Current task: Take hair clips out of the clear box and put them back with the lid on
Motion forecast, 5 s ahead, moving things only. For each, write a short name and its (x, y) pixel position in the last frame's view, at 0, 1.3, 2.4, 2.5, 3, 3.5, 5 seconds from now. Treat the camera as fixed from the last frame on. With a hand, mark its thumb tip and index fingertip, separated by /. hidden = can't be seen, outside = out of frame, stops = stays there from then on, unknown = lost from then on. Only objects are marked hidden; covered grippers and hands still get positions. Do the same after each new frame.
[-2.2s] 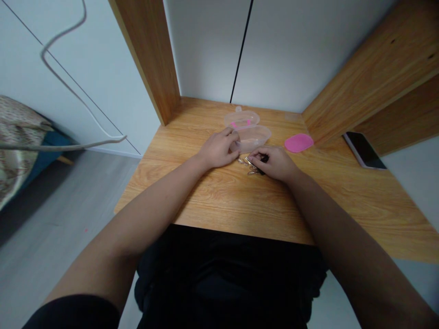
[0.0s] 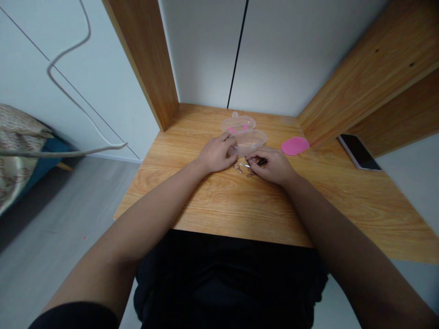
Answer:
black snap hair clip: hidden (247, 172) (252, 167) (251, 165) (259, 151) (253, 151) (251, 155)
left hand: (236, 156)/(238, 149) (236, 155)/(237, 150) (236, 155)/(238, 150) (237, 155)/(238, 150) (237, 157)/(239, 151) (239, 160)/(241, 157) (241, 162)/(242, 156)
right hand: (252, 164)/(246, 162) (253, 158)/(248, 153) (246, 170)/(241, 164) (249, 168)/(241, 164) (257, 156)/(250, 148) (254, 153)/(250, 151) (262, 151)/(250, 145)

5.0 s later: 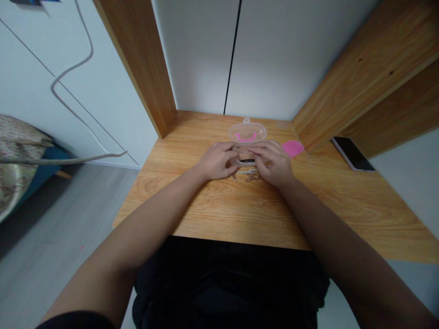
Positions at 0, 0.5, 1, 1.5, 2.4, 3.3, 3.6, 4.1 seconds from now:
clear plastic box with hinged lid and pink handle: (247, 143) (235, 138) (236, 139) stops
black snap hair clip: (246, 160) (240, 153) stops
left hand: (238, 167)/(239, 161) (233, 157)/(231, 154) stops
right hand: (257, 156)/(246, 150) (243, 169)/(238, 159) (239, 178)/(234, 171) (240, 174)/(233, 173) (243, 169)/(237, 170) stops

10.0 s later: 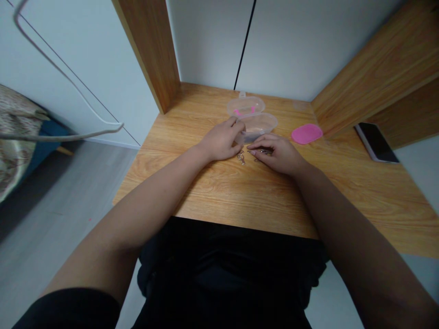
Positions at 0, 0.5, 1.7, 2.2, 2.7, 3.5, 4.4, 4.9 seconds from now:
left hand: (239, 145)/(244, 135) (240, 146)/(244, 136) (242, 147)/(245, 134) (241, 146)/(245, 135) (240, 146)/(244, 135) (247, 143)/(244, 138) stops
right hand: (252, 152)/(246, 151) (251, 153)/(246, 151) (251, 153)/(246, 151) (252, 152)/(247, 151) (257, 146)/(253, 145) (258, 148)/(252, 145) unknown

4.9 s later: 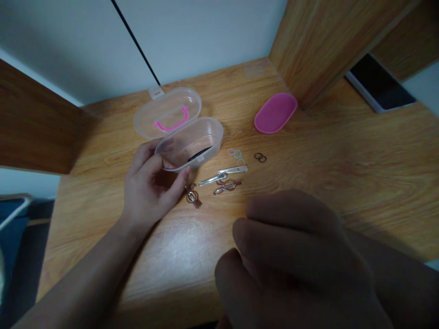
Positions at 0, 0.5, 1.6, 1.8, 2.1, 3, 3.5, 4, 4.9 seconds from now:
clear plastic box with hinged lid and pink handle: (180, 131) (178, 129) (168, 122) (169, 122) (170, 122) stops
black snap hair clip: (200, 154) (197, 151) (190, 142) (191, 143) (192, 144) (192, 147) stops
long silver hair clip: (223, 175) (223, 175) (219, 179) (220, 179) (218, 179) (217, 177) (223, 174) (218, 178) (216, 166)
left hand: (187, 170)/(175, 173) (181, 158)/(170, 166) (177, 154)/(165, 165) (178, 155)/(164, 166) stops

